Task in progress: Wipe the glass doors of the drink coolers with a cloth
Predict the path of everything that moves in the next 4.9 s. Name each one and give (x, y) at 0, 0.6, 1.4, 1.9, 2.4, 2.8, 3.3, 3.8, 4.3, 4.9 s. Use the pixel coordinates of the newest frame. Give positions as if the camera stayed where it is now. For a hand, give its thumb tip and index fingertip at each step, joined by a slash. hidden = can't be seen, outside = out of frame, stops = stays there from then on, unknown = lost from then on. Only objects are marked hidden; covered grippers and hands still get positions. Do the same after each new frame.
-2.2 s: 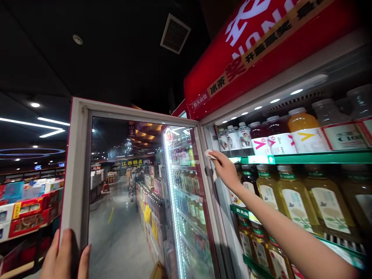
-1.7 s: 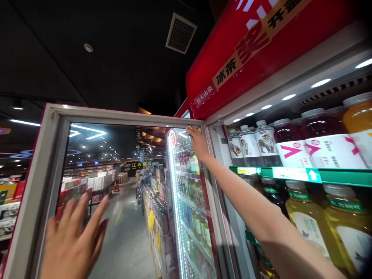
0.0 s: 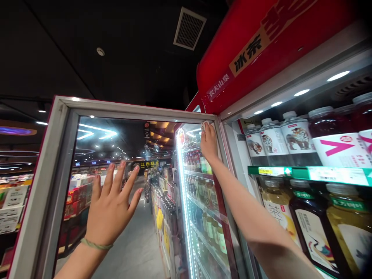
white wiping cloth: (205, 126) (201, 132) (205, 127) (191, 124) (183, 125) (170, 127) (169, 125) (156, 126) (141, 127) (125, 125)
red-framed glass cooler door: (146, 226) (144, 229) (143, 228) (142, 230) (141, 233) (142, 232) (138, 231) (141, 232) (142, 236) (140, 242)
right hand: (199, 130)/(200, 121) (196, 139)/(200, 127) (200, 133)/(203, 125) (187, 132)/(190, 123) (180, 133)/(181, 122) (173, 134)/(171, 123) (166, 132)/(166, 121) (154, 136)/(150, 124) (142, 135)/(141, 122) (122, 136)/(121, 123)

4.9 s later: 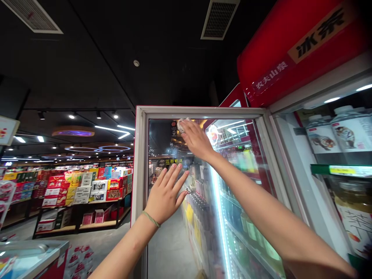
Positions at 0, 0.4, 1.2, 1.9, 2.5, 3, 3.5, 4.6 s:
white wiping cloth: (181, 125) (172, 125) (156, 121) (152, 133) (154, 137) (157, 141) (159, 139) (161, 151)
red-framed glass cooler door: (208, 219) (206, 218) (207, 213) (210, 214) (212, 218) (214, 219) stops
left hand: (187, 192)/(189, 172) (187, 192)/(188, 173) (186, 193)/(187, 174) (184, 194)/(186, 175) (183, 194)/(186, 176) (183, 195)/(186, 177) (181, 195)/(186, 177) (179, 201)/(183, 182)
right hand: (181, 134)/(177, 123) (174, 134)/(169, 122) (161, 127)/(149, 124) (164, 133)/(151, 130) (162, 140)/(150, 138) (165, 144)/(151, 144) (165, 146)/(152, 145) (171, 152)/(157, 153)

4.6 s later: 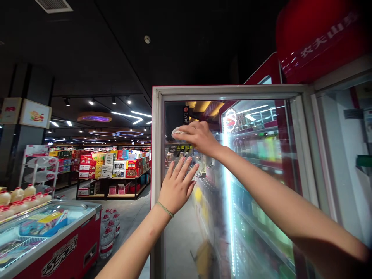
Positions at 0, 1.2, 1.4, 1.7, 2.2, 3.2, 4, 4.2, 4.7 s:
white wiping cloth: (177, 133) (230, 131) (254, 129) (258, 133) (289, 136) (274, 151) (286, 140) (296, 134) (275, 132)
red-framed glass cooler door: (231, 201) (227, 203) (225, 201) (227, 202) (229, 200) (233, 198) (230, 194) (229, 192) (228, 189)
left hand: (194, 181)/(198, 164) (199, 179)/(201, 162) (202, 178)/(204, 161) (205, 175)/(208, 159) (225, 177)/(232, 159) stops
right hand: (187, 135)/(173, 135) (236, 140)/(231, 125) (247, 144)/(247, 126) (253, 149)/(252, 130) (282, 151)/(286, 131) (273, 170)/(279, 149) (281, 153)/(288, 134) (286, 151)/(294, 133) (274, 145)/(273, 126)

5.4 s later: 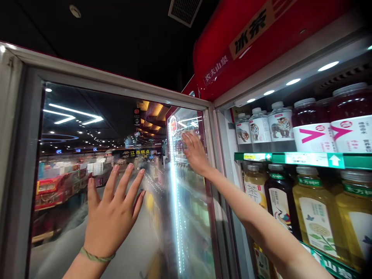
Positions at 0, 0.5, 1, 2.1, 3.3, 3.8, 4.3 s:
white wiping cloth: (186, 136) (189, 111) (197, 114) (185, 157) (182, 159) (203, 152) (200, 151)
right hand: (186, 146)/(184, 130) (189, 121)/(185, 111) (197, 118)/(196, 110) (185, 171)/(185, 153) (184, 171)/(183, 154) (199, 167)/(199, 152) (198, 163)/(196, 148)

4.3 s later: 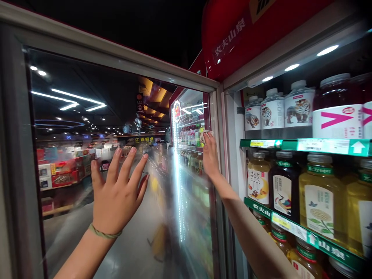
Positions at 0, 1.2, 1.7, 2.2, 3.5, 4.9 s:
white wiping cloth: (204, 137) (175, 136) (173, 134) (168, 135) (117, 137) outside
red-framed glass cooler door: (141, 192) (141, 195) (142, 196) (136, 203) (93, 243) outside
left hand: (146, 177)/(149, 156) (147, 178)/(150, 157) (148, 178)/(150, 156) (140, 182)/(145, 163) (57, 219)/(85, 200) outside
right hand: (201, 149)/(200, 134) (174, 149)/(166, 144) (172, 147)/(164, 142) (166, 149)/(159, 143) (123, 153)/(109, 146) (26, 159)/outside

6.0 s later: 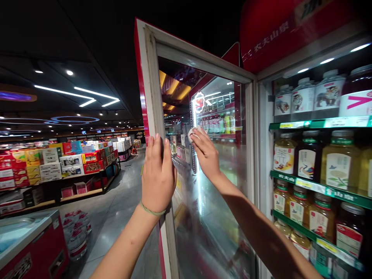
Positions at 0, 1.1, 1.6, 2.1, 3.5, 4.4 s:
white wiping cloth: (192, 135) (214, 138) (237, 135) (231, 141) (240, 148) (247, 151)
red-framed glass cooler door: (208, 180) (208, 161) (205, 160) (205, 160) (207, 157) (208, 156)
left hand: (170, 163)/(174, 140) (199, 169)/(207, 152) (204, 171)/(213, 156) (208, 172)/(217, 161) (212, 177)/(220, 165) (214, 178)/(220, 166)
right hand: (194, 147)/(187, 138) (218, 147)/(214, 139) (234, 143)/(233, 134) (232, 149)/(229, 140) (239, 158)/(237, 146) (245, 161)/(243, 150)

